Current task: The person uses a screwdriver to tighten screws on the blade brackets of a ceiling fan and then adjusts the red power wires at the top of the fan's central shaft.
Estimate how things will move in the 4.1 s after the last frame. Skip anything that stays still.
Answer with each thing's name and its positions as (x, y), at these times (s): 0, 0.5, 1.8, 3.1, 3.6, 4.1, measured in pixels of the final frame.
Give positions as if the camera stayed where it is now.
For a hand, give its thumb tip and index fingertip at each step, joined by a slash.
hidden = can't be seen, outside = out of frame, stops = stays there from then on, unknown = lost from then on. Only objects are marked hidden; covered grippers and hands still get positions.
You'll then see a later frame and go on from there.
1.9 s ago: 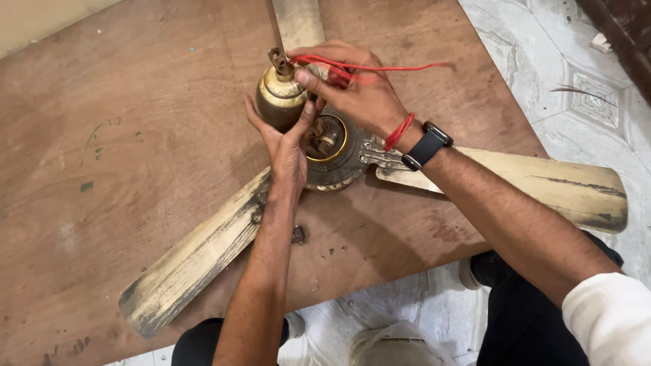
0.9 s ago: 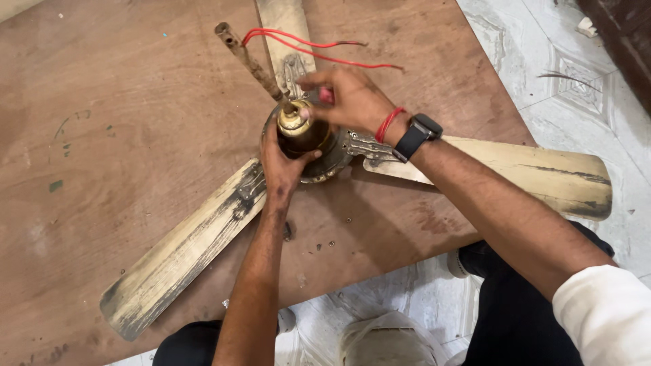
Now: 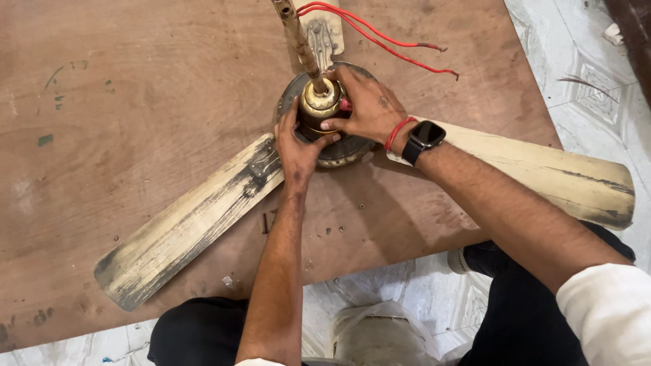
red-handled screwdriver: (346, 104) (347, 100) (359, 95) (408, 131) (410, 128) (408, 125)
cream fan blade with metal bracket: (519, 171) (519, 171) (519, 171) (543, 165) (545, 165) (537, 164)
left hand: (338, 139)/(296, 97) (339, 140)/(297, 98) (340, 140)/(297, 96) (368, 193)/(366, 141) (374, 197)/(371, 145) (376, 198)/(372, 144)
right hand: (322, 128)/(327, 75) (326, 129)/(328, 73) (346, 118)/(344, 62) (392, 146)/(397, 118) (392, 141)/(392, 115) (388, 138)/(391, 113)

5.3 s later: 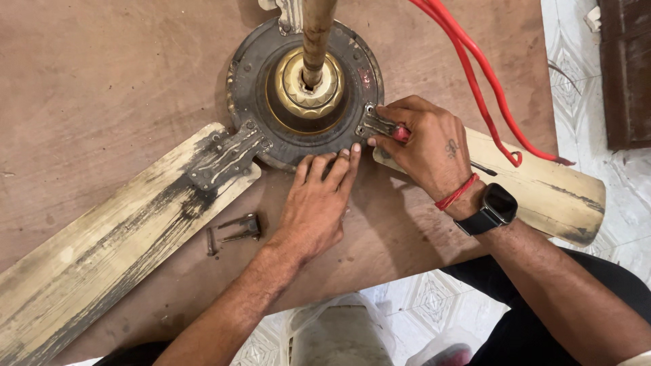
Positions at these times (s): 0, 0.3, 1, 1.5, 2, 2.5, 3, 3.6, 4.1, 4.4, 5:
red-handled screwdriver: (401, 133) (397, 135) (404, 127) (404, 127) (357, 218) (366, 206) (436, 114) (408, 120) (409, 115) (406, 115) (416, 108)
cream fan blade with metal bracket: (498, 176) (498, 175) (497, 166) (496, 169) (483, 169) (483, 169) (483, 169) (499, 164) stops
small metal screw: hidden hidden hidden hidden hidden hidden (402, 111) (383, 108) (381, 103) (376, 108) hidden
left hand: (337, 210)/(353, 147) (335, 212)/(354, 145) (337, 212)/(354, 146) (337, 212)/(352, 144) (323, 199)/(351, 142) (325, 211)/(351, 143) (327, 189)/(354, 139) (327, 203)/(353, 137) stops
right hand: (375, 141)/(380, 111) (373, 140)/(376, 110) (376, 140)/(382, 104) (374, 140)/(379, 99) (359, 226)/(344, 213) (359, 225)/(355, 209) (403, 124)/(398, 106) (387, 116)/(381, 102) (392, 110)/(375, 96) (383, 114)/(377, 101) (399, 108)/(397, 101)

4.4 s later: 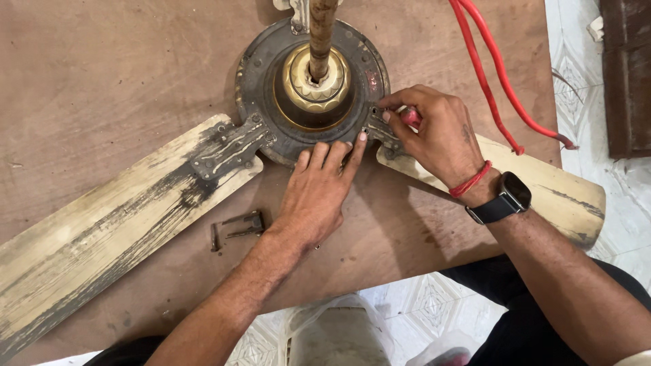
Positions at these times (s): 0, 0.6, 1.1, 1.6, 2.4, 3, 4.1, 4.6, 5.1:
red-handled screwdriver: (411, 118) (420, 111) (426, 125) (416, 130) stops
cream fan blade with metal bracket: (500, 166) (504, 164) (530, 167) (524, 162) (529, 169) (526, 165) stops
right hand: (388, 116)/(382, 103) (404, 111)/(402, 104) (389, 170)/(413, 90) (394, 171)/(407, 105) (395, 169)/(407, 105) (396, 171)/(412, 104) (398, 167)/(410, 106) (399, 166)/(414, 115) (399, 166)/(410, 109)

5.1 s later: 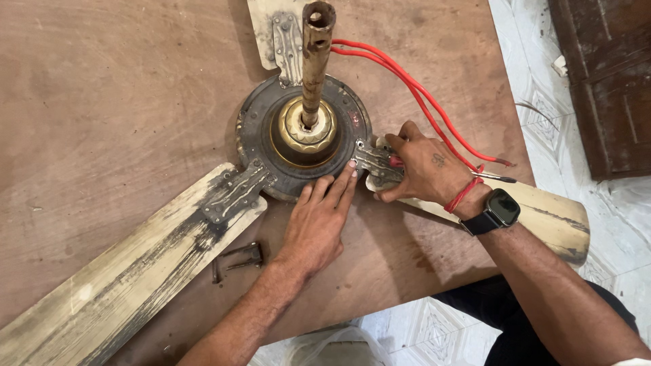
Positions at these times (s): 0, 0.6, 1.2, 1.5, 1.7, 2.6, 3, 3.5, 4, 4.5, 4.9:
red-handled screwdriver: (396, 161) (396, 162) (396, 162) (395, 161) (395, 161) (389, 145) (390, 143) (387, 147) (389, 146) (387, 145) (384, 149)
cream fan blade with metal bracket: (490, 189) (490, 190) (491, 189) (491, 188) (491, 188) (478, 183) stops
right hand: (383, 196)/(389, 145) (383, 198)/(389, 145) (384, 199)/(389, 144) (383, 200)/(389, 145) (383, 200)/(390, 144) (369, 151)/(370, 139) (371, 148)/(373, 136) (370, 148)/(366, 137) stops

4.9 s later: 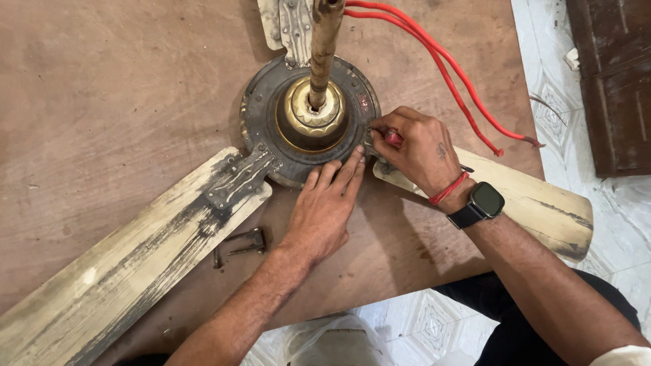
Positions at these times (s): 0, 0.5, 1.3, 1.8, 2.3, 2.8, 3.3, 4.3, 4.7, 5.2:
red-handled screwdriver: (393, 137) (392, 138) (393, 136) (395, 134) (436, 103) (451, 99) (433, 107) (424, 112) (428, 126) (429, 135)
right hand: (376, 136)/(375, 125) (377, 136)/(372, 125) (377, 138)/(371, 125) (371, 137)/(376, 126) (435, 117)/(429, 77) (426, 109)/(457, 80) (440, 102)/(474, 79) (422, 115)/(446, 94) (424, 136)/(459, 115) (426, 142)/(467, 126)

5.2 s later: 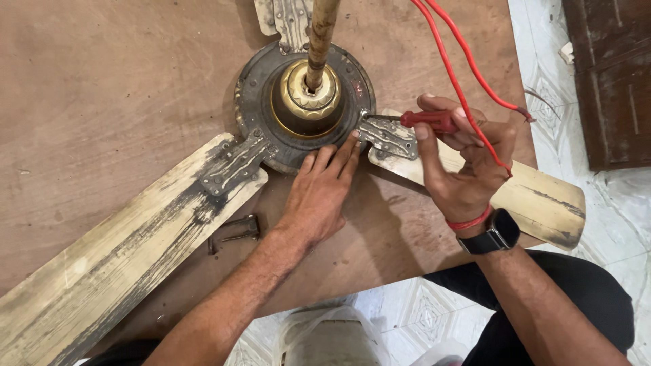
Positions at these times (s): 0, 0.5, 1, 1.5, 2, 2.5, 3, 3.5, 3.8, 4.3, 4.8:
left hand: (327, 210)/(353, 144) (325, 210)/(351, 142) (326, 212)/(351, 142) (326, 215)/(350, 143) (325, 212)/(351, 141) (325, 211)/(350, 143) (326, 212)/(351, 141) (322, 203)/(353, 141) (328, 178)/(353, 139) (325, 163)/(350, 128) (334, 157)/(350, 123)
right hand: (419, 129)/(458, 110) (434, 129)/(474, 108) (419, 140)/(464, 129) (427, 132)/(471, 132) (424, 137)/(473, 146) (423, 132)/(471, 132) (421, 140)/(466, 145) (424, 130)/(464, 139) (428, 125)/(463, 127) (431, 123)/(463, 116) (423, 132)/(460, 123)

